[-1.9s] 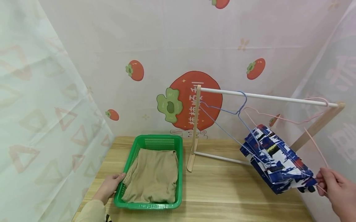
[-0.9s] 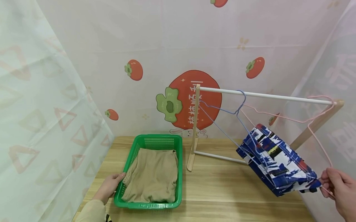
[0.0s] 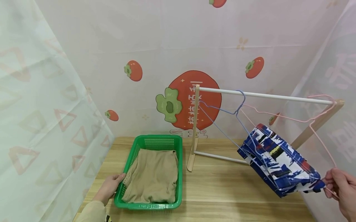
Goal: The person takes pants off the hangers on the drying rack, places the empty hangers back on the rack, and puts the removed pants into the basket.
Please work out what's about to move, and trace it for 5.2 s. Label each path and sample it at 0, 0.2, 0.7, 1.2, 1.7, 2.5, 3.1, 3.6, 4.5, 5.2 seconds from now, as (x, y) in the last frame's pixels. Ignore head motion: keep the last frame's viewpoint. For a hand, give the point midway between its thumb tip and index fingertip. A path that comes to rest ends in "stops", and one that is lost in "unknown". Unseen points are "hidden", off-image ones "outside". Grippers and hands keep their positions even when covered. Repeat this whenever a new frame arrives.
pink wire hanger: (310, 126) (309, 126) (310, 127) (310, 127) (310, 128) (308, 128) (297, 132) stops
blue and white patterned pants: (279, 162) (279, 161) (279, 162) (278, 162) (278, 162) (279, 163) (273, 168) stops
left hand: (121, 176) (118, 177) (127, 166) unknown
right hand: (329, 175) (329, 174) (330, 175) (330, 175) (329, 175) (331, 175) (320, 178) stops

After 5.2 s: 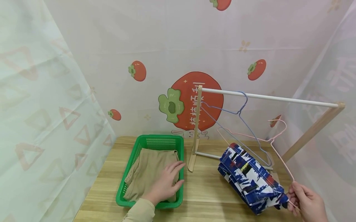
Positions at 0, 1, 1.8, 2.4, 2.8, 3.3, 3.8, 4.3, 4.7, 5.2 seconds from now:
pink wire hanger: (271, 145) (271, 145) (271, 144) (270, 144) (270, 145) (271, 144) (269, 145) (265, 145) stops
blue and white patterned pants: (250, 178) (250, 178) (251, 178) (250, 178) (250, 178) (248, 177) (246, 176) (243, 176) (241, 177) (240, 177)
left hand: (182, 173) (223, 190) (243, 202) (248, 204) (250, 204) (251, 200) (250, 200) (248, 195) (247, 190) (247, 189)
right hand: (290, 189) (291, 188) (291, 188) (290, 188) (290, 189) (288, 189) (286, 191) (283, 192) stops

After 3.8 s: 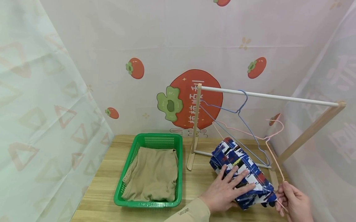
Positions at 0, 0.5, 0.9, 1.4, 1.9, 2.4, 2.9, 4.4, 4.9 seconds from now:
pink wire hanger: (265, 144) (261, 144) (260, 144) (259, 143) (258, 143) (257, 143) (255, 142) (260, 140) (260, 140)
blue and white patterned pants: (241, 174) (238, 174) (237, 175) (235, 175) (235, 176) (235, 176) (234, 175) (236, 165) (235, 164)
left hand: (245, 198) (243, 193) (242, 188) (242, 187) (242, 180) (238, 172) (236, 170) (238, 187) (255, 197)
right hand: (280, 189) (277, 190) (276, 190) (276, 190) (275, 190) (274, 189) (272, 187) stops

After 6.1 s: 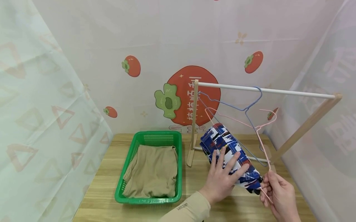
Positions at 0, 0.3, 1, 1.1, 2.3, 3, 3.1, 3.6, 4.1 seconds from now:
pink wire hanger: (256, 132) (257, 132) (253, 133) (253, 133) (252, 134) stops
blue and white patterned pants: (230, 157) (229, 157) (225, 160) (226, 160) (227, 162) (229, 165) stops
left hand: (241, 173) (234, 174) (228, 180) (226, 182) (220, 171) (216, 168) (217, 168) (221, 171) (222, 166)

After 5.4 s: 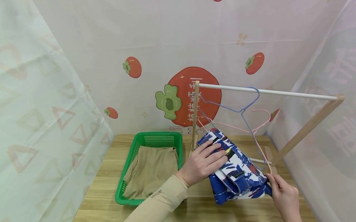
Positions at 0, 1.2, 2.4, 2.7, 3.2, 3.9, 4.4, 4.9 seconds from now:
pink wire hanger: (253, 134) (265, 140) (280, 133) (288, 132) (294, 124) stops
blue and white patterned pants: (231, 166) (209, 165) (200, 159) (198, 159) (197, 159) (184, 156) (174, 151) (165, 147)
left hand: (224, 162) (204, 157) (192, 150) (191, 151) (190, 150) (176, 146) (166, 142) (155, 137)
right hand: (267, 177) (279, 182) (291, 178) (299, 179) (305, 169) (293, 166) (261, 186) (230, 197)

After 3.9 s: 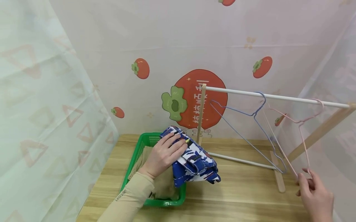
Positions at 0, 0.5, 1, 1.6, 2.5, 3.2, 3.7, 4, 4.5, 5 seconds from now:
blue and white patterned pants: (189, 157) (179, 152) (171, 148) (164, 140) (154, 132) (158, 139) (159, 145) (159, 151) (159, 155) (157, 159)
left hand: (182, 147) (172, 143) (162, 137) (152, 130) (145, 123) (151, 131) (155, 144) (157, 152) (157, 159) (155, 167)
right hand: (300, 172) (266, 191) (234, 201) (221, 214) stops

